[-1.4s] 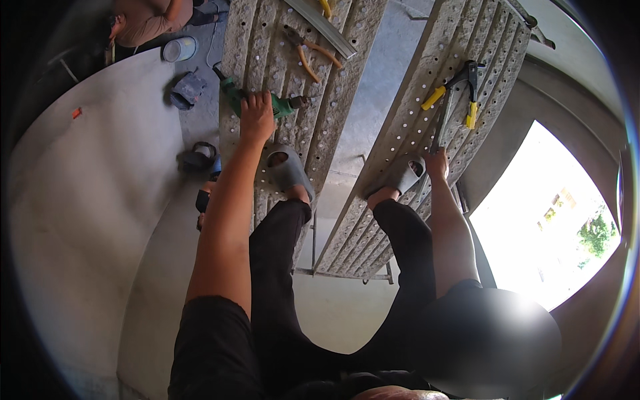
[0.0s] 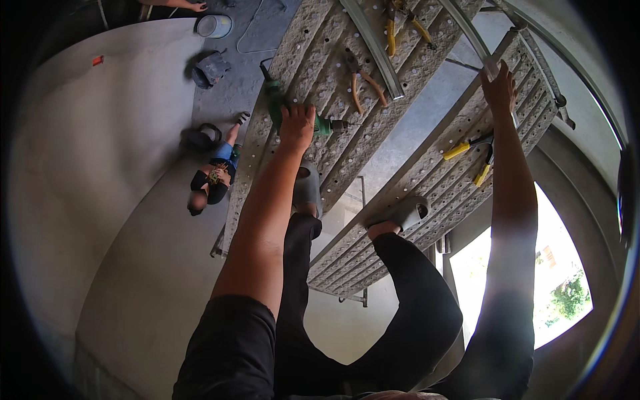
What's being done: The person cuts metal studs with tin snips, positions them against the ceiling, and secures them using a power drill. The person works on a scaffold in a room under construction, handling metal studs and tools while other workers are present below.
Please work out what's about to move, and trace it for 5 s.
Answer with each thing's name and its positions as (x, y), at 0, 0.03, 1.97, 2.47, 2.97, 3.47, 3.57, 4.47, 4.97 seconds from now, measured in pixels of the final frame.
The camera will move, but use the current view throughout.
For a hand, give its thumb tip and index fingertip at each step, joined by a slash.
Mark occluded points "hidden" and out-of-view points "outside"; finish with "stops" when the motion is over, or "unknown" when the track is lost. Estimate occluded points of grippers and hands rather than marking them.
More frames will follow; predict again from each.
black rivet gun with yellow handles: (478, 152) (478, 152) (383, 378) (465, 387) (480, 384) hidden hidden hidden hidden
short metal stud piece: (480, 48) (480, 49) (483, 61) stops
right hand: (487, 77)/(504, 70) (488, 80)/(505, 74) (386, 386)/(382, 379) (460, 392)/(457, 388) (483, 388)/(479, 384) unknown

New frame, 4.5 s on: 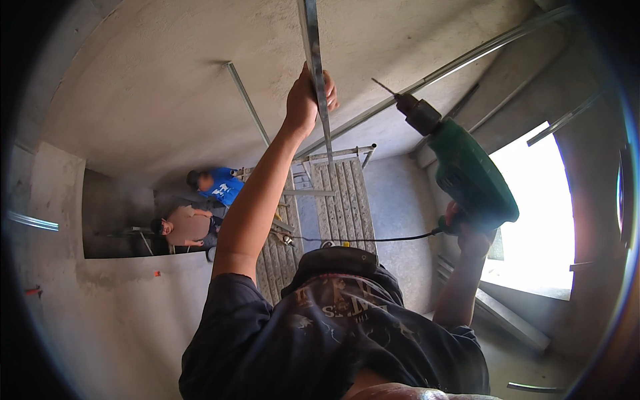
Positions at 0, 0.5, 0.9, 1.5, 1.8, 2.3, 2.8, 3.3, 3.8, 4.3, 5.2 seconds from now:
green power drill: (468, 175) (408, 133) (400, 108) (405, 114) (403, 122) (400, 127) (398, 128) (395, 129) (387, 124) (389, 134) (386, 115)
left hand: (312, 66)/(325, 92) (303, 66)/(307, 97) (307, 66)/(304, 93) (301, 62)/(306, 95) (305, 69)/(304, 99) (312, 64)/(308, 96) (310, 67)/(309, 97) (301, 79)/(297, 106) (287, 86)/(284, 112) (302, 75)/(298, 104) (306, 75)/(305, 105)
right hand: (468, 222)/(469, 183) (426, 170)/(425, 150) (423, 136)/(419, 122) (427, 134)/(420, 115) (423, 136)/(417, 112) (423, 143)/(414, 110) (419, 143)/(414, 105) (422, 147)/(411, 105) (414, 150)/(405, 103) (418, 145)/(408, 105) (410, 133)/(397, 101)

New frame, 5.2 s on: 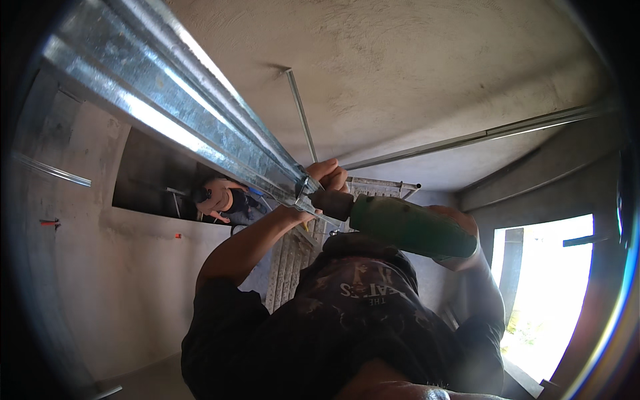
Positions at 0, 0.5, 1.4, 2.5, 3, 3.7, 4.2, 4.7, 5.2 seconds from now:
green power drill: (405, 225) (457, 224) (480, 207) (468, 203) (422, 210) (380, 256) (348, 287) hidden hidden
black rivet gun with yellow handles: hidden hidden hidden hidden hidden (355, 289) (280, 316) (244, 349) (248, 341)
left hand: (332, 157)/(322, 193) (335, 152)/(335, 192) (325, 154)/(330, 188) (308, 159)/(332, 182) (304, 215)/(303, 217) (367, 299)/(368, 300) (279, 318)/(287, 315) (230, 362)/(238, 357) (218, 359)/(224, 351)
right hand: (423, 251)/(423, 215) (456, 241)/(458, 226) (470, 245)/(476, 227) (458, 237)/(463, 217) (429, 233)/(431, 225) (389, 266)/(391, 262) (353, 289)/(355, 284) (346, 316)/(347, 307) (288, 327)/(278, 310)

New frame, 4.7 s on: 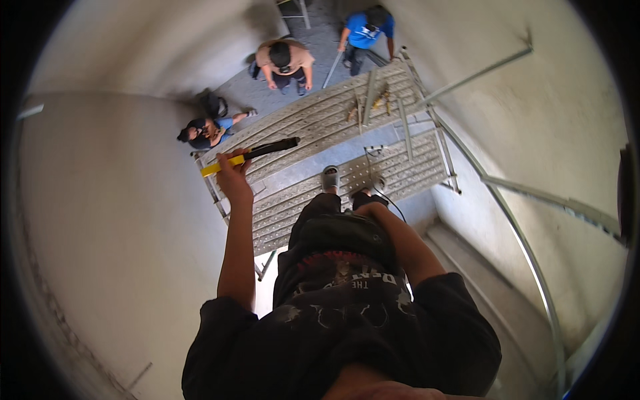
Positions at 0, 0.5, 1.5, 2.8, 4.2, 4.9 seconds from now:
black rivet gun with yellow handles: (254, 154) (295, 158) (260, 197) (316, 180) (427, 181) (442, 201)
left hand: (218, 156)/(233, 156) (226, 144)/(247, 140) (270, 188)/(266, 199) (323, 195)/(309, 187) (426, 204)/(410, 188) (439, 223)/(425, 203)
right hand: (354, 216)/(357, 208) (339, 184)/(349, 157) (401, 230)/(394, 234) (382, 210)/(384, 215) (485, 215)/(478, 208) (476, 232)/(486, 211)

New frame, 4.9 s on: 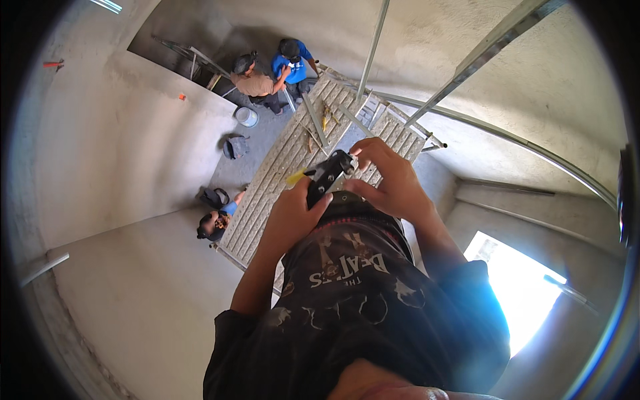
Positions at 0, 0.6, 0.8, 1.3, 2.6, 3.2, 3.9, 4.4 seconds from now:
black rivet gun with yellow handles: (324, 177) (412, 196) (459, 177) (489, 131) (490, 110) (479, 98) stops
left hand: (330, 196)/(314, 188) (393, 173)/(374, 129) (433, 131)/(415, 90) (484, 76)/(484, 57) (471, 59)/(463, 55) (445, 5)/(458, 46) (473, 29)/(472, 58) (463, 18)/(451, 40)
right hand: (351, 183)/(353, 159) (408, 221)/(390, 186) (459, 205)/(440, 167) (487, 138)/(470, 127) (486, 116)/(467, 105) (492, 100)/(460, 96) (477, 102)/(461, 93) (466, 86)/(454, 87)

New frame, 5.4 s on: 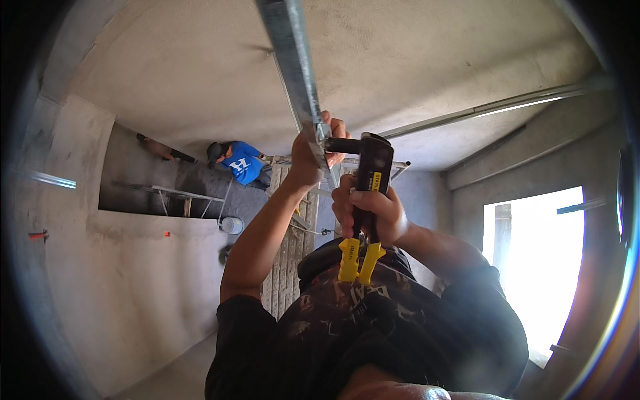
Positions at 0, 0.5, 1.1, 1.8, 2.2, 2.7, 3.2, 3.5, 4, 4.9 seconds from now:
green power drill: hidden hidden hidden hidden hidden hidden hidden hidden (360, 232) (446, 199)
black rivet gun with yellow handles: (368, 195) (371, 186) (366, 197) (407, 232) (344, 296) (226, 189) (276, 250) (307, 275) (325, 264) hidden
left hand: (320, 114)/(330, 143) (351, 233)/(350, 221) (368, 248)/(399, 240) (388, 266)/(383, 251) (307, 256)/(290, 245) (250, 222)/(261, 233) (285, 270)/(280, 277) (309, 286)/(306, 293) (330, 273)/(325, 276) (344, 248)/(341, 245)
right hand: (356, 192)/(354, 206) (386, 214)/(345, 179) (372, 205)/(342, 197) (387, 257)/(383, 235) (294, 324)/(295, 292) (280, 266)/(281, 269) (350, 264)/(357, 259) (363, 279)/(368, 276) (369, 239)/(380, 231) (455, 235)/(450, 213)

